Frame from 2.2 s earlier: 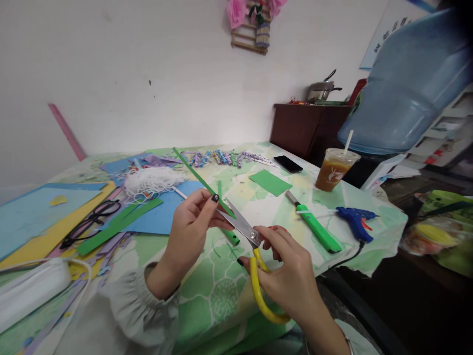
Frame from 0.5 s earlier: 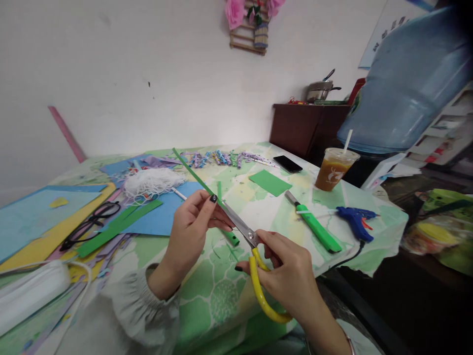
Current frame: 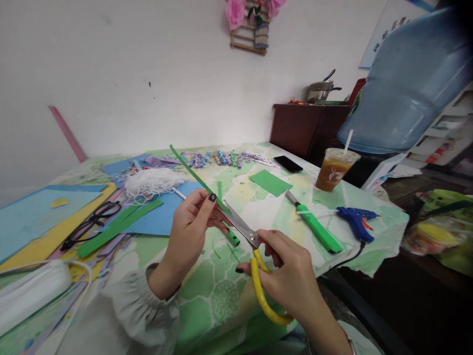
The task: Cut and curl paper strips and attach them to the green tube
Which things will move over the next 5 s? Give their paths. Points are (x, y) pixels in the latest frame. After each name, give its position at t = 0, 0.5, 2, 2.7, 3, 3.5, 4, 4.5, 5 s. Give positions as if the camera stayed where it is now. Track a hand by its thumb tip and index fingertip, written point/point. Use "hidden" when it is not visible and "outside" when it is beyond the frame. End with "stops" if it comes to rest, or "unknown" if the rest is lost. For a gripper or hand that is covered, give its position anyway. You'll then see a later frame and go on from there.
long thin green paper strip: (202, 182) (203, 183) (204, 186) (211, 187) (211, 186) (214, 189) (213, 188) (214, 187) (217, 190)
left hand: (219, 196)/(217, 204) (219, 197)/(216, 204) (221, 198)/(222, 209) (228, 203)/(226, 211) (227, 202)/(226, 210) (227, 203)/(226, 210) (230, 206)/(229, 213) stops

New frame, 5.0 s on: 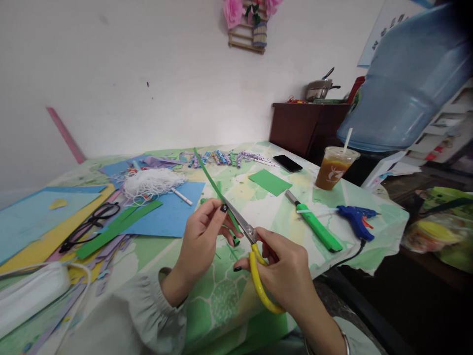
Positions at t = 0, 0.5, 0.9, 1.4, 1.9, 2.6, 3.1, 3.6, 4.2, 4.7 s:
long thin green paper strip: (217, 190) (219, 192) (222, 192) (220, 192) (221, 193) (221, 194) (221, 194) (218, 195) (207, 193) (215, 196)
left hand: (230, 207)/(231, 215) (232, 208)/(232, 217) (236, 211)/(234, 220) (233, 210)/(235, 217) (236, 211)/(235, 219) (236, 214)/(239, 221) (234, 213)/(239, 220) (219, 200)/(224, 208) (216, 200)/(214, 203) (221, 204)/(217, 209)
right hand: (248, 253)/(251, 238) (249, 254)/(251, 243) (248, 251)/(253, 245) (246, 258)/(252, 244) (246, 258)/(254, 249) (245, 257)/(253, 243) (245, 258)/(251, 248) (240, 270)/(255, 261) (237, 269)/(251, 253) (238, 269)/(252, 240)

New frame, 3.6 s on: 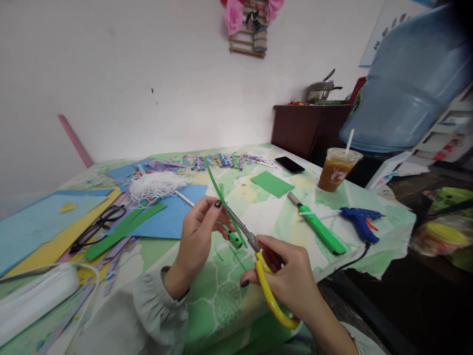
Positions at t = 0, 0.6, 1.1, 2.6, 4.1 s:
long thin green paper strip: (220, 197) (210, 196) (218, 199) (217, 200) (220, 201)
left hand: (221, 203)/(226, 210) (218, 203)/(216, 206) (223, 206)/(220, 211) (224, 206)/(221, 209) (229, 209)/(224, 215)
right hand: (243, 271)/(257, 263) (239, 271)/(253, 255) (240, 271)/(254, 242) (242, 268)/(255, 241) (248, 258)/(252, 238)

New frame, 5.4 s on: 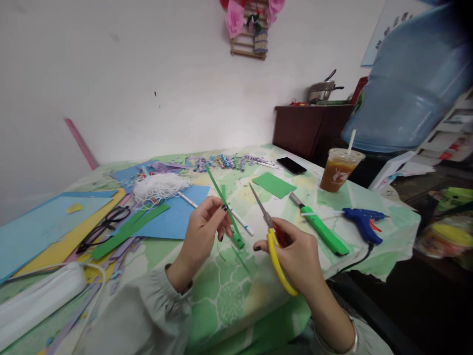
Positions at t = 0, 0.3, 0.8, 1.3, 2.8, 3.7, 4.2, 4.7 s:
scissors with yellow and red handles: (271, 229) (279, 223) (276, 220) (281, 233) (281, 233) (281, 233) (281, 233) (274, 224)
long thin green paper strip: (223, 202) (218, 200) (213, 198) (207, 209) (218, 211) (219, 209) (212, 201) (206, 203)
green tube with black dots: (235, 238) (235, 238) (235, 238) (235, 238) (223, 186) (224, 186) (225, 225) (225, 225)
left hand: (229, 207)/(226, 213) (221, 201)/(218, 205) (217, 199)/(212, 201) (206, 205)/(204, 204) (219, 210)/(221, 219) (219, 209)/(222, 216) (217, 203)/(216, 208) (207, 195)/(215, 198)
right hand: (256, 241)/(265, 231) (275, 229)/(280, 217) (280, 229)/(277, 214) (262, 207)/(253, 204) (232, 207)/(235, 208) (232, 207)/(236, 207) (238, 201)/(240, 207) (285, 235)/(285, 226)

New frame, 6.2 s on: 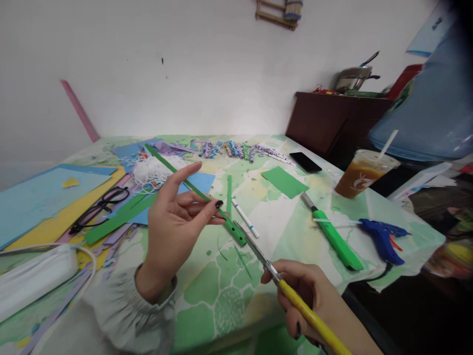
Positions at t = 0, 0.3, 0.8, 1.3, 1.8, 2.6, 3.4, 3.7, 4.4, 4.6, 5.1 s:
scissors with yellow and red handles: (277, 279) (278, 280) (276, 279) (277, 277) (280, 282) (277, 280) (284, 272) (284, 267) (282, 262) (282, 262) (278, 243)
long thin green paper strip: (193, 187) (193, 187) (194, 188) (195, 189) (184, 183) (189, 185) (201, 189) (207, 194) (214, 199) (220, 204) (227, 210)
left hand: (223, 201)/(201, 163) (223, 204)/(209, 168) (223, 204)/(212, 173) (223, 202)/(215, 176) (216, 201)/(218, 191) (216, 202)/(220, 195) (225, 206)/(219, 184) (230, 207)/(194, 159) (235, 209)/(173, 159) (234, 210)/(176, 163) (241, 218)/(194, 170)
right hand: (283, 327)/(267, 283) (284, 332)/(266, 285) (280, 324)/(263, 285) (280, 315)/(265, 284) (267, 316)/(270, 283) (263, 312)/(271, 273) (273, 295)/(272, 268) (270, 293)/(271, 262) (270, 286)/(272, 257) (269, 285)/(271, 259) (260, 252)/(259, 238)

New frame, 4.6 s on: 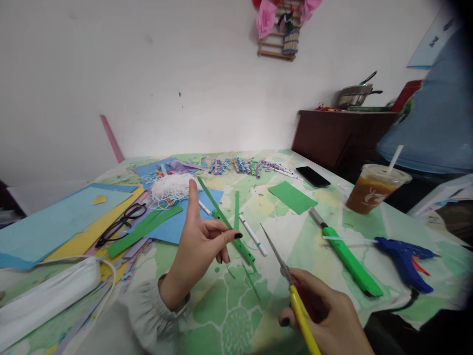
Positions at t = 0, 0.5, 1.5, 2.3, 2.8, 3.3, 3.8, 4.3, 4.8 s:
scissors with yellow and red handles: (290, 283) (284, 261) (270, 277) (276, 294) (276, 294) (276, 293) (276, 293) (280, 282) (271, 141)
long thin green paper strip: (227, 222) (233, 228) (233, 249) (199, 283) (199, 283) (199, 283) (201, 283) (202, 279) (247, 201)
left hand: (240, 227)/(189, 184) (246, 235)/(204, 190) (229, 216)/(233, 217) (235, 236)/(240, 251) (235, 238)/(238, 255) (235, 238)/(239, 254) (237, 236)/(242, 255) (236, 229)/(239, 248) (241, 165)/(245, 172)
right hand: (277, 308)/(280, 280) (265, 270)/(266, 256) (249, 299)/(252, 276) (261, 330)/(264, 307) (260, 324)/(264, 307) (259, 329)/(266, 311) (264, 335)/(266, 308) (264, 308)/(268, 295) (254, 157)/(257, 142)

